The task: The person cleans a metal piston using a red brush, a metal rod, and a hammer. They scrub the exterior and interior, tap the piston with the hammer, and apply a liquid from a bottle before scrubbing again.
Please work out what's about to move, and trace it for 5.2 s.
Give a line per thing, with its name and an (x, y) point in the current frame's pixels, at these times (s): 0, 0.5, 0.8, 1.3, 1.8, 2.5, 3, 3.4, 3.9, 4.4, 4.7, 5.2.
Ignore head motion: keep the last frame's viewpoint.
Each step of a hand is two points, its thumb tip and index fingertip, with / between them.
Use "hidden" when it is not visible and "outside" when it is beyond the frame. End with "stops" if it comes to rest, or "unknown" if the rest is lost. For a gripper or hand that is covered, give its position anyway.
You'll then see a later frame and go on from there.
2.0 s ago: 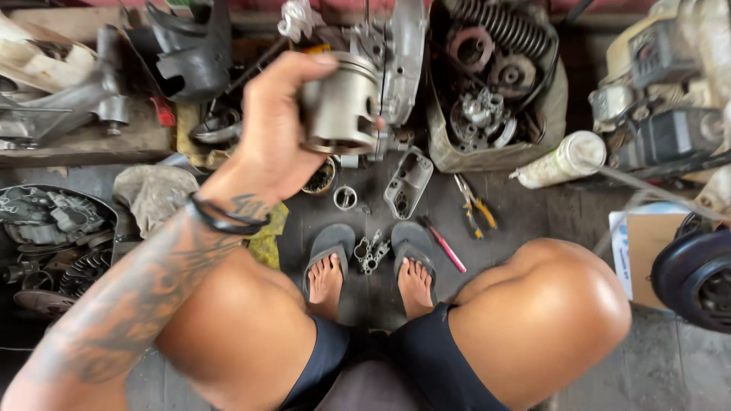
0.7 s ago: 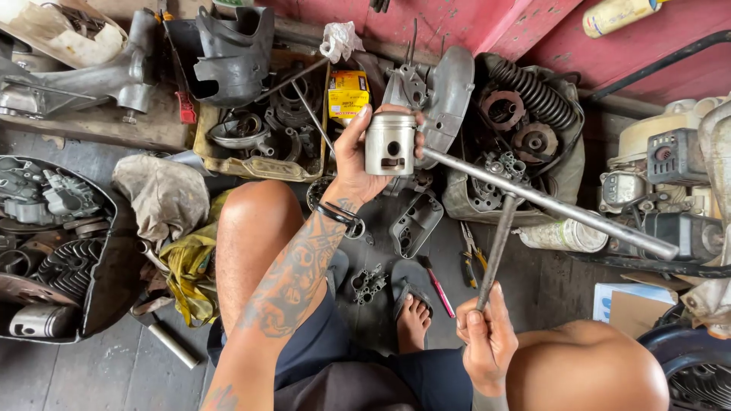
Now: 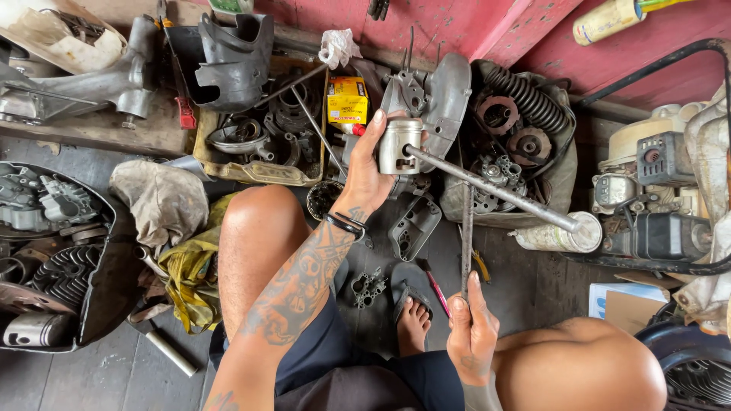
T-handle socket wrench: (467, 201) (460, 200) (473, 209) (449, 198) (462, 204) (449, 201) (452, 202) (456, 200) (452, 192) (456, 188) (473, 185) (484, 188)
left hand: (376, 116)/(404, 115) (375, 117)/(402, 114) (371, 117)/(397, 113) (368, 120)/(394, 111) (364, 120)/(390, 108) (367, 120)/(391, 106) (368, 121)/(391, 106) (368, 121)/(392, 106) (360, 125)/(394, 114) (374, 124)/(397, 115) (386, 136)/(400, 118) (387, 139)/(410, 121)
right hand: (456, 304)/(469, 275) (453, 301)/(466, 275) (456, 304)/(469, 278) (447, 299)/(460, 274) (452, 303)/(467, 280) (447, 300)/(460, 278) (451, 305)/(465, 281) (449, 300)/(461, 277) (448, 296)/(460, 268) (454, 293)/(465, 265) (462, 293)/(475, 262) (461, 301)/(477, 271)

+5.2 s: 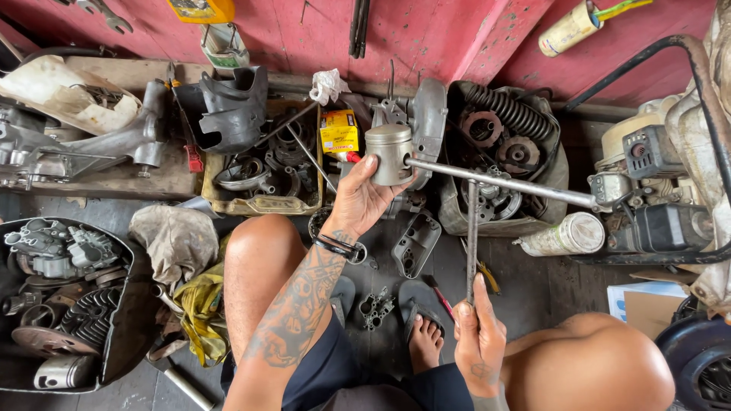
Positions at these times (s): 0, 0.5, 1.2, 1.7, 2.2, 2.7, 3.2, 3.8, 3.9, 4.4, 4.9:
silver metal piston: (389, 155) (392, 153) (387, 150) (395, 153) (375, 143) (391, 150) (376, 144) (385, 142) (378, 142) (383, 144) (385, 144)
T-handle socket wrench: (473, 200) (470, 206) (497, 225) (464, 212) (548, 225) (466, 209) (559, 239) (520, 193) (553, 209) (485, 202) (495, 206)
left hand: (373, 161)/(394, 143) (370, 160)/(394, 142) (367, 154)/(391, 135) (370, 157)/(397, 134) (352, 147)/(383, 127) (361, 152)/(391, 132) (351, 146)/(385, 128) (360, 145)/(392, 128) (353, 143)/(385, 127) (359, 143)/(389, 130) (361, 144)/(390, 132)
right hand: (462, 312)/(475, 280) (463, 317)/(477, 288) (470, 321)/(487, 295) (462, 316)/(477, 290) (488, 331)/(512, 300) (469, 318)/(485, 291) (494, 331)/(515, 301) (478, 320)/(503, 286) (489, 325)/(517, 291) (467, 310)/(482, 281) (471, 316)/(488, 290)

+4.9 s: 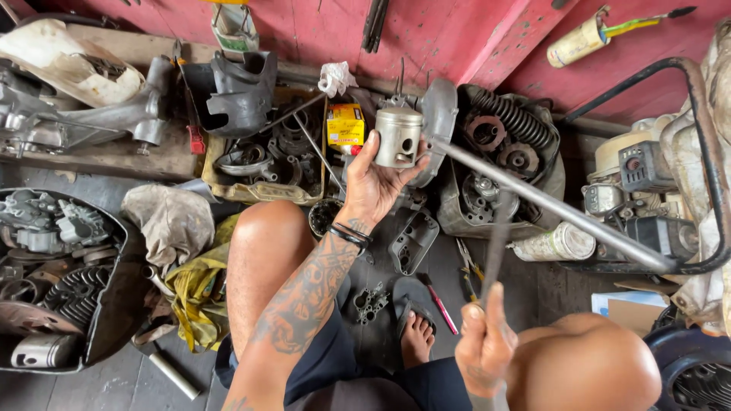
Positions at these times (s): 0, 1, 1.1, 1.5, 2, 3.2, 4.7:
silver metal piston: (399, 137) (399, 135) (399, 137) (401, 136) (400, 135) (402, 144) (413, 145)
T-handle socket wrench: (504, 205) (477, 192) (470, 190) (465, 197) (480, 200) (472, 203) (478, 213)
left hand: (375, 136)/(404, 125) (374, 134)/(406, 122) (376, 136)/(406, 123) (374, 135)/(407, 125) (372, 135)/(403, 122) (379, 144)/(407, 128) (387, 147)/(414, 133)
right hand: (474, 312)/(493, 287) (463, 302)/(478, 274) (460, 300)/(474, 271) (465, 302)/(479, 279) (472, 308)/(490, 286) (463, 266)/(479, 235) (468, 274)/(486, 248)

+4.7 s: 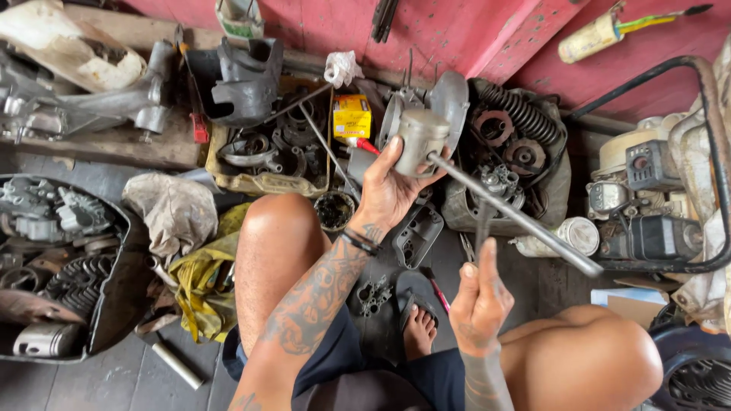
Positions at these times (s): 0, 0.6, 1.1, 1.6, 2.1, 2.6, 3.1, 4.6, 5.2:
silver metal piston: (419, 143) (409, 138) (410, 136) (406, 155) (419, 171) (470, 212) (507, 275) (391, 204) (378, 175)
T-handle socket wrench: (484, 212) (528, 249) (535, 232) (583, 232) (562, 237) (599, 282) (621, 319) (544, 267) (505, 234)
left hand: (393, 145)/(420, 130) (388, 140)/(418, 126) (388, 136)/(419, 125) (368, 147)/(427, 141) (387, 168)/(445, 158) (489, 247)/(455, 184) (515, 311)/(497, 246) (363, 206)/(409, 206) (350, 174)/(396, 177)
right hand: (473, 274)/(493, 249) (490, 284)/(515, 263) (498, 287)/(530, 258) (533, 280)/(571, 251) (521, 288)/(554, 257) (547, 328)/(585, 304) (562, 366)/(603, 340) (514, 330)/(545, 301) (485, 273)/(505, 245)

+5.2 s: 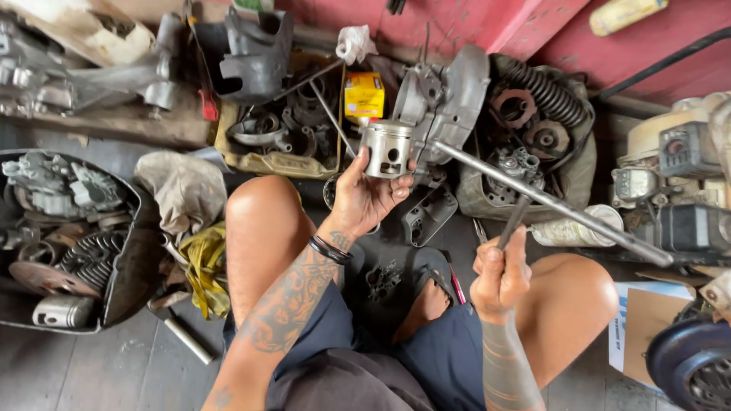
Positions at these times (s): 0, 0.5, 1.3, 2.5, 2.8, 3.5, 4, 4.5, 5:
silver metal piston: (387, 148) (389, 157) (445, 202) (436, 194) (426, 184) (393, 160) (394, 166) (402, 164) (395, 160)
T-handle socket wrench: (519, 212) (554, 213) (543, 150) (567, 140) (566, 140) (501, 204) (493, 207) (483, 211) (518, 236)
left hand: (358, 147)/(406, 150) (355, 159)/(411, 162) (430, 215)/(453, 201) (421, 199)/(452, 196) (405, 186)/(440, 191) (399, 184)/(389, 142) (400, 186)/(391, 149) (403, 185)/(396, 147) (400, 177)/(392, 141)
right hand: (495, 252)/(518, 223) (510, 250)/(543, 222) (463, 219)/(537, 181) (505, 207)/(549, 174) (519, 202)/(553, 175) (494, 249)/(510, 219) (492, 250)/(504, 221) (488, 257)/(496, 235) (502, 263)/(517, 239)

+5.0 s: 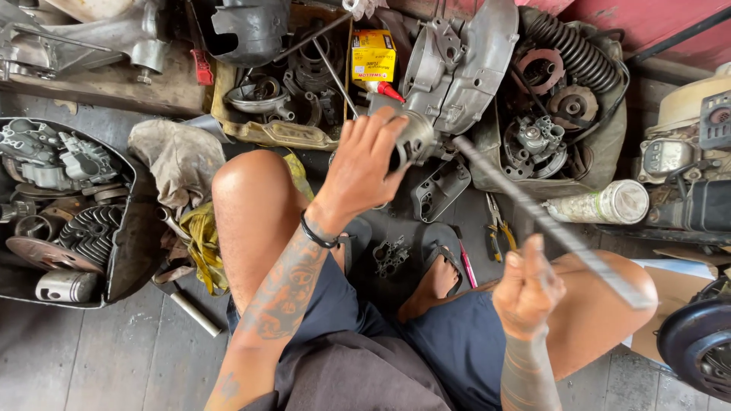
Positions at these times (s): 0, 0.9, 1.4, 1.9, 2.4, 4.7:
silver metal piston: (410, 138) (414, 141) (412, 142) (391, 138) (361, 140) (361, 52)
T-handle socket wrench: (539, 226) (510, 194) (514, 181) (604, 173) (610, 232) hidden
left hand: (414, 157)/(409, 116) (414, 159)/(412, 123) (408, 157)/(410, 118) (402, 161)/(378, 117) (381, 158)/(348, 122) (386, 58)/(345, 44)
right hand: (519, 254)/(538, 230) (504, 248)/(518, 220) (511, 236)/(526, 205) (573, 234)/(567, 215) (580, 271)/(586, 253) unknown

